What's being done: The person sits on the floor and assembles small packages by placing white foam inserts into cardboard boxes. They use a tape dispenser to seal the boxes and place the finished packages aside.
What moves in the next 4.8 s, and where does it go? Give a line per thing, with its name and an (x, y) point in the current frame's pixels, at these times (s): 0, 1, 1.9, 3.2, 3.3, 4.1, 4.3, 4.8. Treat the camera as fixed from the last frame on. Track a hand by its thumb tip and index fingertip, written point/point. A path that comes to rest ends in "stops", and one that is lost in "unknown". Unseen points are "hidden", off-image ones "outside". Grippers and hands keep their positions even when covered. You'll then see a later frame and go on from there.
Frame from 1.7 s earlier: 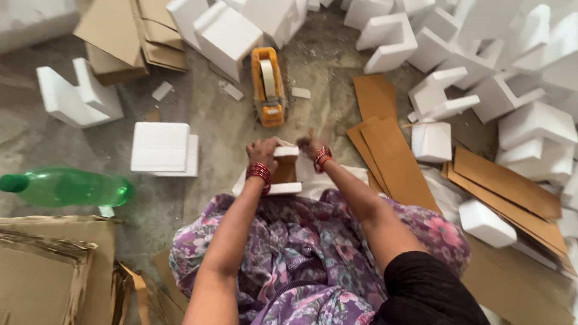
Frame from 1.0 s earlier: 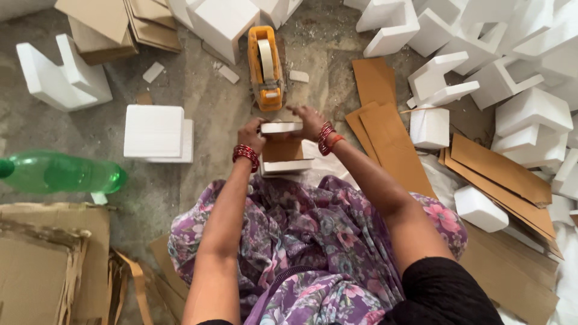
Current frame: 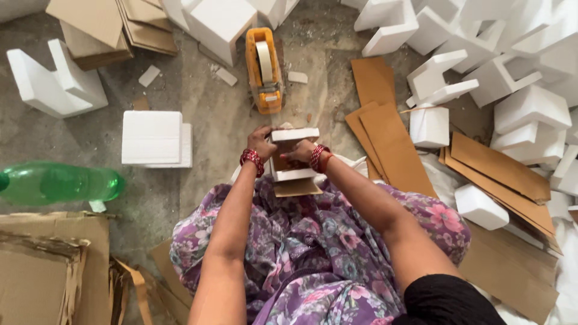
left hand: (276, 142)/(282, 127) (282, 147)/(275, 134) (280, 145)/(274, 130) (279, 151)/(273, 142) (279, 149)/(274, 140) (280, 151)/(272, 135) (263, 149)/(255, 150) (265, 165)/(248, 163)
right hand: (283, 157)/(290, 161) (268, 103)/(269, 110) (285, 133)/(289, 130) (295, 123)/(302, 131) (290, 128)/(301, 135) (298, 151)/(290, 135) (308, 147)/(302, 141) (301, 143)/(300, 129)

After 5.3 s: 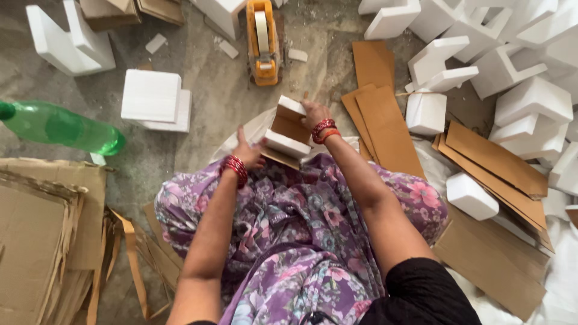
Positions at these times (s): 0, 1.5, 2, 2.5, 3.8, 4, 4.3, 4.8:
cardboard-wrapped foam insert: (288, 132) (272, 119) (274, 119) (272, 119) (272, 128) (271, 124) (271, 125) (273, 133)
left hand: (266, 143)/(237, 129) (264, 104)/(270, 91) (272, 106)/(272, 90) (272, 106)/(273, 93) (265, 115)/(269, 100) (265, 114)/(270, 99) (266, 114)/(271, 100) (266, 120)/(266, 104)
right hand: (302, 120)/(301, 104) (287, 104)/(287, 91) (286, 104)/(288, 93) (276, 56)/(278, 63) (291, 108)/(294, 105) (288, 81)/(281, 82) (272, 75)/(271, 80) (281, 113)/(283, 113)

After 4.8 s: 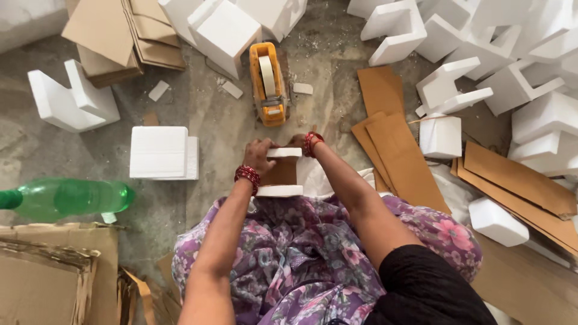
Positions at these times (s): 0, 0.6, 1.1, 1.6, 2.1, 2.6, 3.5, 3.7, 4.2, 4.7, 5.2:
cardboard-wrapped foam insert: (281, 172) (284, 173) (292, 160) (299, 164) (300, 169) (299, 164) (297, 163) (296, 165) (295, 166) (302, 165) (291, 156)
left hand: (273, 161)/(273, 146) (268, 159)/(277, 145) (275, 149)/(277, 134) (281, 151)/(285, 138) (289, 167)/(290, 146) (282, 154)/(279, 143) (285, 155)/(276, 148) (284, 154)/(272, 146) (284, 153)/(281, 142) (286, 152)/(280, 136) (271, 150)/(271, 137)
right hand: (287, 149)/(289, 148) (295, 159)/(294, 148) (278, 107)/(281, 101) (291, 158)/(295, 161) (290, 168)/(289, 157) (291, 132)/(294, 133) (274, 141)/(286, 135) (276, 139)/(287, 135) (283, 142)/(291, 138) (293, 148)/(293, 139) (318, 161)/(314, 141)

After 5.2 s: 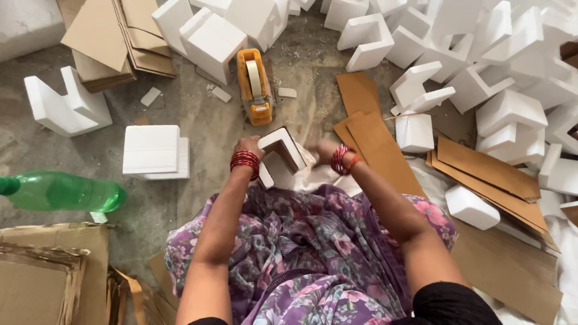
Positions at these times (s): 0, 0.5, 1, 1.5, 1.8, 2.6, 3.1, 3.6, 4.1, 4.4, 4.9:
cardboard-wrapped foam insert: (280, 155) (282, 151) (285, 153) (285, 153) (284, 153) (282, 158) (283, 167) (289, 179) (288, 181) (286, 166) (294, 202)
left hand: (261, 150)/(261, 137) (268, 140)/(261, 130) (271, 144)/(265, 134) (269, 147)/(267, 136) (269, 147)/(267, 135) (268, 152)/(264, 140) (269, 158)/(265, 146) (278, 181)/(283, 171) (278, 186)/(283, 176) (273, 164)/(271, 152) (293, 176)/(285, 153)
right hand: (306, 158)/(301, 140) (264, 98)/(266, 99) (288, 162)/(291, 152) (273, 151)/(275, 146) (275, 151)/(274, 149) (262, 109)/(262, 115) (266, 147)/(274, 147) (285, 151)/(294, 143) (290, 158)/(303, 140) (294, 145)/(296, 132) (292, 175)/(288, 162)

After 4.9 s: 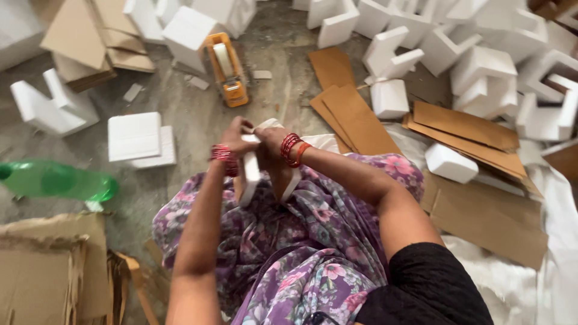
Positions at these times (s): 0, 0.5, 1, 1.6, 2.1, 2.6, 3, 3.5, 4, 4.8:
white U-shaped foam insert: (140, 141) (140, 141) (119, 141) (137, 134) (210, 124) (199, 130) (163, 117) stops
white U-shaped foam insert: (391, 55) (391, 55) (391, 55) (381, 61) (366, 75) (399, 95) (383, 67) (282, 25) stops
stack of brown cardboard strips: (488, 222) (488, 222) (488, 222) (488, 222) (488, 222) (488, 222) (488, 222) (488, 222) (477, 224) (474, 232)
left hand: (259, 143)/(249, 124) (214, 151)/(208, 149) (140, 144)/(110, 135) (139, 141)/(122, 128) (186, 136)/(183, 143) (157, 128)/(162, 141) (172, 145)/(175, 141) (186, 138)/(184, 133) (192, 134)/(185, 126) (180, 160)/(174, 153)
right hand: (260, 145)/(256, 133) (462, 40)/(473, 32) (389, 75)/(395, 60) (357, 69)/(361, 62) (328, 77)/(333, 65) (365, 93)/(375, 81) (369, 92)/(383, 75) (466, 156)/(479, 146) (470, 217)/(470, 200) (462, 237)/(464, 209)

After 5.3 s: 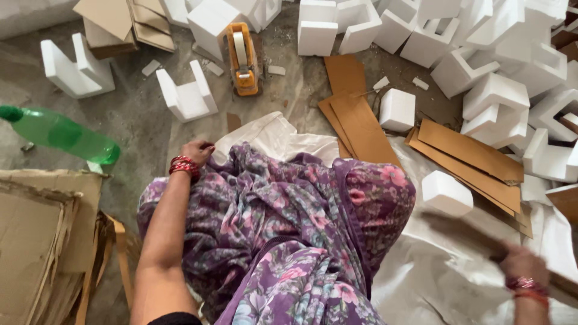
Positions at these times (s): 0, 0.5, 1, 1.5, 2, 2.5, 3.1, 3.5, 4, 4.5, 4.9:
white U-shaped foam insert: (187, 93) (187, 93) (187, 93) (187, 93) (187, 93) (187, 93) (187, 93) (187, 93) (184, 91) (281, 115) (273, 126)
stack of brown cardboard strips: (497, 253) (491, 100) (286, 88) (268, 126) (250, 134) (251, 135) (250, 134) (247, 132) (257, 137) (253, 141) (250, 142)
small cardboard scrap: hidden hidden hidden (232, 103) (232, 103) (232, 103) (245, 99) (293, 94) (351, 87) stops
left hand: (213, 147)/(213, 144) (260, 200)/(255, 197) (261, 210)/(258, 208) (222, 173)/(221, 175) (191, 134)/(175, 142) (214, 143)/(196, 134) (255, 163)/(256, 139) (254, 153)/(249, 134) (206, 148)/(204, 147) stops
right hand: (485, 258)/(494, 244) (456, 173)/(470, 158) (312, 49)/(306, 51) (280, 130)/(280, 132) (311, 108)/(325, 107) (294, 125)/(303, 118) (250, 108)/(253, 112) (307, 55)/(314, 53) (193, 84)/(198, 66) (293, 111)/(302, 98) (283, 120)/(294, 102)

